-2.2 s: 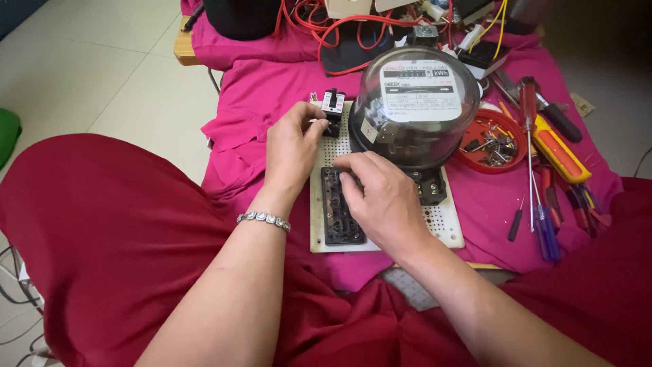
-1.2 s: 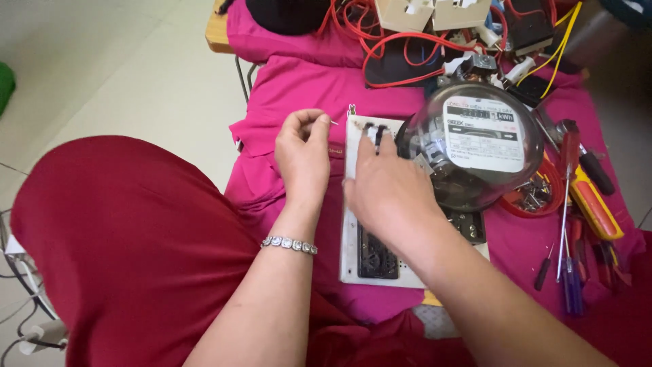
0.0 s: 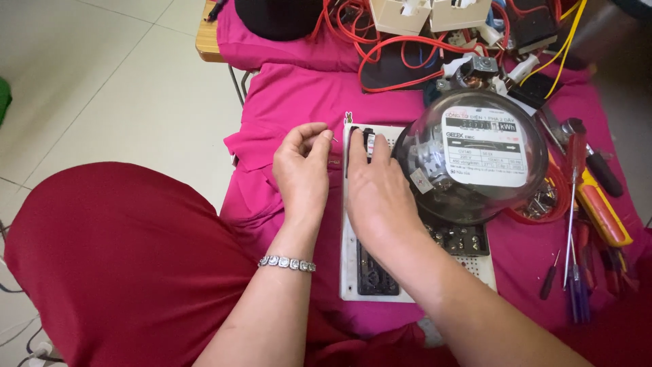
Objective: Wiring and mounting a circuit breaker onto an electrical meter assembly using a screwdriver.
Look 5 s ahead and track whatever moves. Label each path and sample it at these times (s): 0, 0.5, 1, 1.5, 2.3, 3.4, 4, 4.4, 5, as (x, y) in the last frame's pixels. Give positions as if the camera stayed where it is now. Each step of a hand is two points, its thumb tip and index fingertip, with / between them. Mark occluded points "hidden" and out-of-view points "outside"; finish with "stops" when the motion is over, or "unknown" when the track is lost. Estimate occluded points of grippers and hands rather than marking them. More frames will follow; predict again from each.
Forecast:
small black circuit breaker with white label: (365, 145) (365, 140) (365, 138) (368, 144) (368, 143) (370, 158) (370, 158) (370, 157) (370, 153)
small silver screw: (335, 140) (360, 124) hidden hidden hidden (363, 133) (360, 139) (361, 135) (361, 131)
left hand: (328, 137)/(326, 126) (358, 116)/(361, 107) (357, 127)/(362, 118) (359, 127)/(366, 123) (364, 131)/(370, 125) (360, 136)/(347, 119) (355, 139)/(348, 131) (373, 192)/(356, 135) (376, 190)/(354, 134)
right hand: (366, 186)/(362, 132) (356, 203)/(360, 147) (348, 207)/(361, 147) (337, 220)/(352, 155) (358, 183)/(360, 152) (372, 134)/(362, 132) (373, 142)/(373, 143) (367, 135)/(364, 134) (373, 131)/(373, 133)

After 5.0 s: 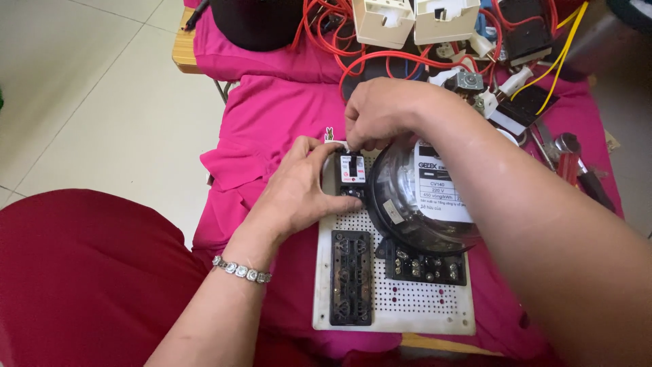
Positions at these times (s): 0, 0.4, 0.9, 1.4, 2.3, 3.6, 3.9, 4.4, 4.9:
small black circuit breaker with white label: (352, 174) (352, 171) (343, 165) (338, 146) (318, 121) (341, 138) (349, 153) (341, 154) (352, 167)
left hand: (360, 211)/(341, 149) (359, 205)/(339, 147) (351, 201)/(332, 143) (336, 156)/(344, 138) (294, 103)/(329, 116) (365, 158)/(333, 119) (367, 191)/(337, 128) (352, 193)/(334, 124) (359, 203)/(345, 136)
right hand: (359, 148)/(359, 149) (357, 146)/(358, 146) (352, 141)/(353, 142) (349, 122)/(350, 128) (344, 115)/(331, 119) (353, 116)/(341, 120) (346, 126)/(346, 127) (344, 128)/(346, 127) (359, 145)/(353, 146)

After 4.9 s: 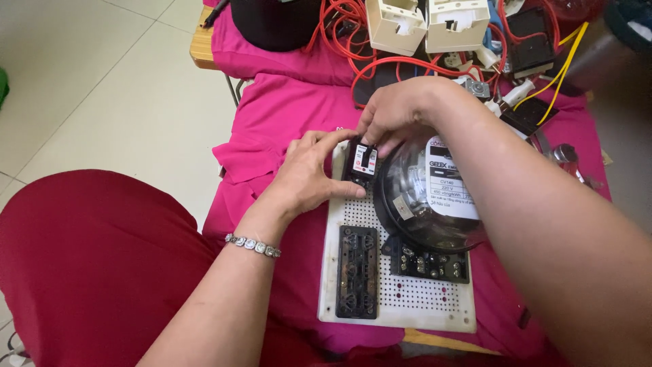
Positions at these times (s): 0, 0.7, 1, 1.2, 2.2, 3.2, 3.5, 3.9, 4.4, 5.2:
left hand: (365, 199)/(355, 135) (367, 195)/(348, 140) (369, 194)/(347, 140) (368, 196)/(347, 141) (358, 201)/(347, 139) (356, 199)/(348, 138) (366, 198)/(346, 140) (366, 200)/(347, 142) stops
right hand: (367, 144)/(360, 146) (366, 142)/(363, 140) (362, 139)/(363, 143) (365, 140)/(367, 145) (365, 127)/(365, 135) (364, 139)/(364, 142) (359, 143)/(362, 141) (363, 145)/(365, 144) (357, 148)/(359, 147) (361, 150)/(365, 151)

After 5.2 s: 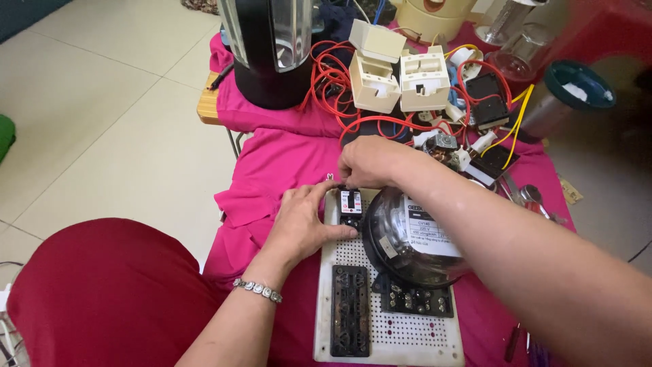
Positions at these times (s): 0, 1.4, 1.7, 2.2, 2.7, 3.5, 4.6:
long screwdriver with translucent red handle: hidden (579, 215) (613, 131) (459, 100) (424, 107) (398, 112) (391, 120)
right hand: (350, 187)/(354, 187) (595, 174)/(603, 169) outside (447, 96)/(474, 78) (412, 106)/(424, 87) (383, 116)/(391, 96) (379, 125)/(380, 99)

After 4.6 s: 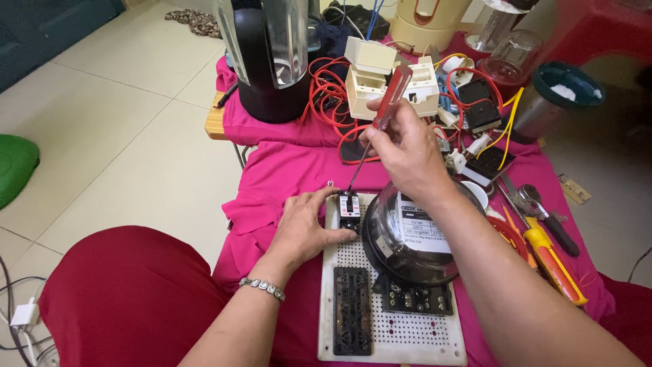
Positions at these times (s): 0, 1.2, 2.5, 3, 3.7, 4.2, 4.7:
long screwdriver with translucent red handle: (379, 126) (364, 135) (374, 133) (372, 132) (372, 134) (371, 131) (369, 138)
right hand: (370, 132)/(370, 109) (356, 159)/(359, 150) (363, 163)/(364, 162) (358, 171)/(356, 169) (353, 167)/(366, 175) (351, 171)/(355, 167) (351, 170)/(365, 173)

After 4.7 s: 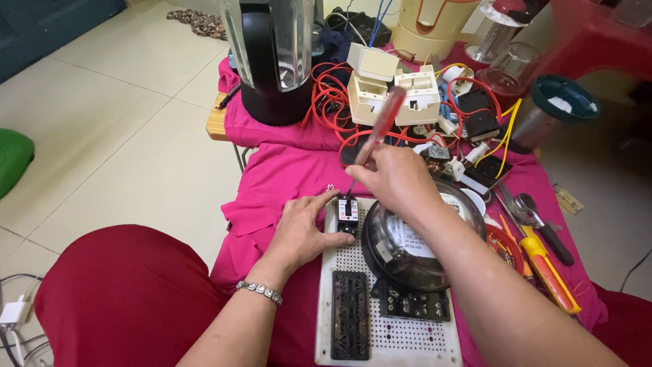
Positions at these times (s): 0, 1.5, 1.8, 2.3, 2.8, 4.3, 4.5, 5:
left hand: (353, 242)/(338, 192) (349, 188)/(354, 182) (353, 189)/(354, 181) (351, 189)/(354, 183) (352, 188)/(353, 186) (360, 243)/(342, 187) (353, 243)/(344, 189) (354, 238)/(342, 192)
right hand: (352, 174)/(365, 177) (355, 163)/(361, 164) (353, 162)/(364, 165) (349, 168)/(358, 165) (348, 143)/(364, 129) (359, 158)/(355, 137) (359, 155)/(357, 139) (365, 152)/(363, 128)

